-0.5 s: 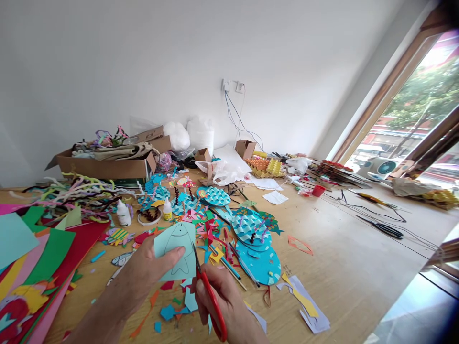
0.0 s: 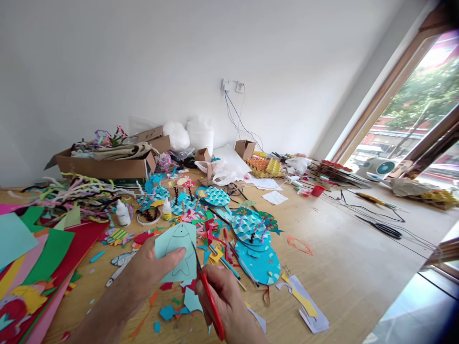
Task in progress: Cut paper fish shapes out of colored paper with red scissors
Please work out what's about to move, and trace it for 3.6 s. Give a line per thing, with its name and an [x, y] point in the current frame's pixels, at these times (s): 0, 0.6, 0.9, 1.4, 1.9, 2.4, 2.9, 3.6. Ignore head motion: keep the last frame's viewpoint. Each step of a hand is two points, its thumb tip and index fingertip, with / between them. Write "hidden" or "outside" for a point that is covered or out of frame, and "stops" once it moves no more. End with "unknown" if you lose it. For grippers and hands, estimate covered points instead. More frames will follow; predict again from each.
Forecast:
light blue paper with fish drawing: [177, 250] [179, 251] [181, 253] [182, 254] [182, 255] [186, 259] [187, 260] [187, 263]
left hand: [188, 246]/[188, 246] [192, 245]/[190, 245] [194, 245]/[193, 248] [197, 247]/[196, 250] [196, 247]/[195, 247] [199, 251]/[198, 257] [199, 251]/[197, 251] [200, 255]/[199, 255]

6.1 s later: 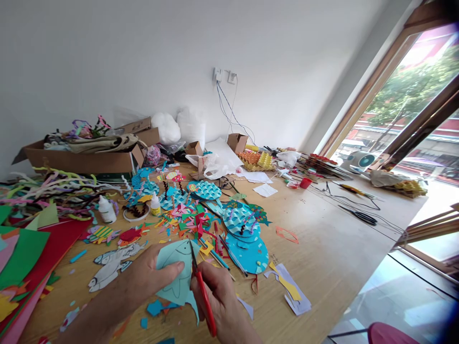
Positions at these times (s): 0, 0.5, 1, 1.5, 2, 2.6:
red scissors: [199, 278] [201, 281] [202, 287] [205, 290] [204, 296] [214, 234]
light blue paper with fish drawing: [176, 269] [175, 272] [172, 276] [168, 278] [160, 268] [178, 255]
left hand: [189, 262]/[185, 270] [185, 264]/[185, 265] [180, 271]/[181, 272] [176, 270]/[179, 274] [171, 258]/[172, 267] unknown
right hand: [190, 272]/[200, 298] [192, 278]/[202, 302] [192, 282]/[205, 306] [196, 289]/[211, 305] [197, 295]/[207, 321] [194, 252]/[202, 244]

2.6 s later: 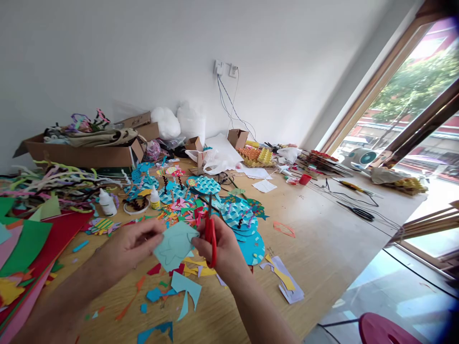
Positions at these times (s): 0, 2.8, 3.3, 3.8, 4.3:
red scissors: [210, 226] [192, 202] [181, 194] [161, 233] [163, 232]
light blue paper with fish drawing: [176, 245] [122, 209] [122, 216] [112, 213] hidden
right hand: [191, 242]/[198, 235] [164, 208]/[174, 203] [152, 204]/[167, 201] [142, 231]/[152, 250] [143, 228]/[155, 250]

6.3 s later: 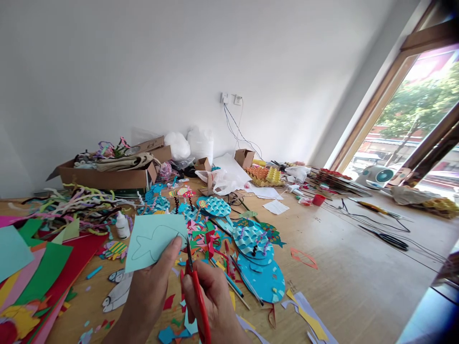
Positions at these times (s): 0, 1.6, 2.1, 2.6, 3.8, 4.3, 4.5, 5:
red scissors: [194, 276] [197, 285] [197, 284] [198, 287] [200, 289] [200, 291] stops
light blue paper with fish drawing: hidden [163, 238] [164, 238] [168, 238] [171, 242] [173, 245] [173, 246] [176, 250]
right hand: [179, 273]/[191, 299] [182, 279]/[196, 304] [184, 281]/[199, 303] [183, 282]/[195, 307] [186, 289]/[201, 308] [191, 292]/[202, 311] [190, 293]/[201, 312] [190, 295]/[195, 314]

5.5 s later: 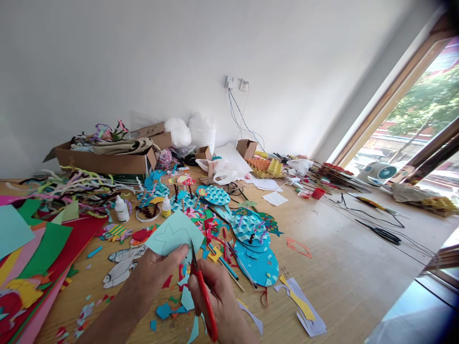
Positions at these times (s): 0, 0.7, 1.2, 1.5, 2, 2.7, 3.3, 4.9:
red scissors: [199, 277] [198, 277] [199, 279] [200, 279] [198, 278] [200, 281] [199, 281] [202, 287]
light blue paper with fish drawing: [176, 236] [175, 236] [177, 239] [178, 240] [178, 241] [180, 246] [179, 246] [181, 254]
left hand: [186, 245]/[192, 244] [187, 242]/[190, 246] [189, 245]/[197, 239] [190, 244]/[200, 243] [190, 245]/[199, 249] [191, 247]/[198, 258] [189, 247]/[200, 255] [194, 255]/[197, 265]
right hand: [187, 278]/[193, 295] [184, 276]/[196, 296] [184, 278]/[195, 298] [187, 278]/[197, 298] [186, 278]/[199, 298] [184, 280]/[196, 298] [185, 282]/[200, 301] [184, 289]/[197, 303]

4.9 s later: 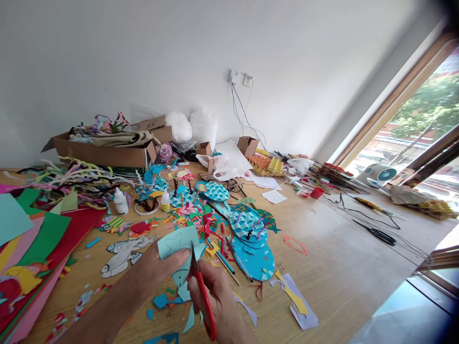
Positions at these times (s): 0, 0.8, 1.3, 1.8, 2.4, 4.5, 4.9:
red scissors: [199, 279] [199, 286] stops
right hand: [181, 280]/[193, 294] [181, 289]/[200, 304] [183, 290]/[200, 307] [181, 288]/[197, 307] [183, 290]/[201, 307] [183, 289]/[203, 305] [181, 293]/[205, 306]

